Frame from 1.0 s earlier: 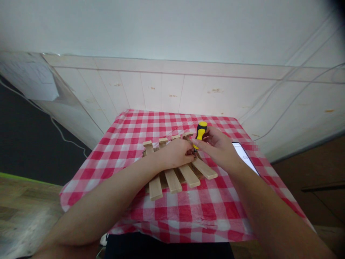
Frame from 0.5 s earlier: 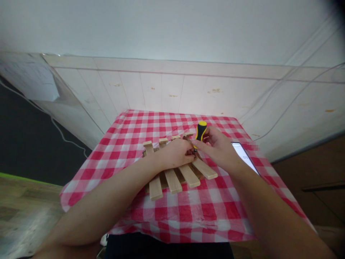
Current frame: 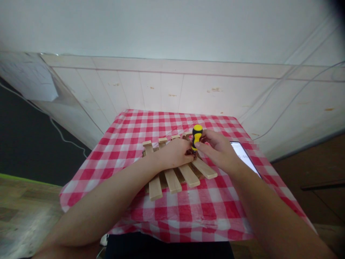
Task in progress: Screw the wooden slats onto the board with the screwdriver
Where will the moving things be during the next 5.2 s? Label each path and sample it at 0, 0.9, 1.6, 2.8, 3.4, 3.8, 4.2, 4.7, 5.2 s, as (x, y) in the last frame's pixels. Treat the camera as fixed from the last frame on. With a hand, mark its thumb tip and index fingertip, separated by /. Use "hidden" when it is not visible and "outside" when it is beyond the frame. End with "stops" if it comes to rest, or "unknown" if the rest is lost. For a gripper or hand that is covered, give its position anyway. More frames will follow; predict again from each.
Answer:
left hand: (192, 156)/(193, 156) (192, 155)/(190, 158) (192, 155)/(190, 157) (192, 155)/(189, 158) (193, 155)/(189, 158) (192, 154)/(189, 158) (192, 155)/(188, 159) (190, 148)/(191, 151) (190, 151)/(189, 157)

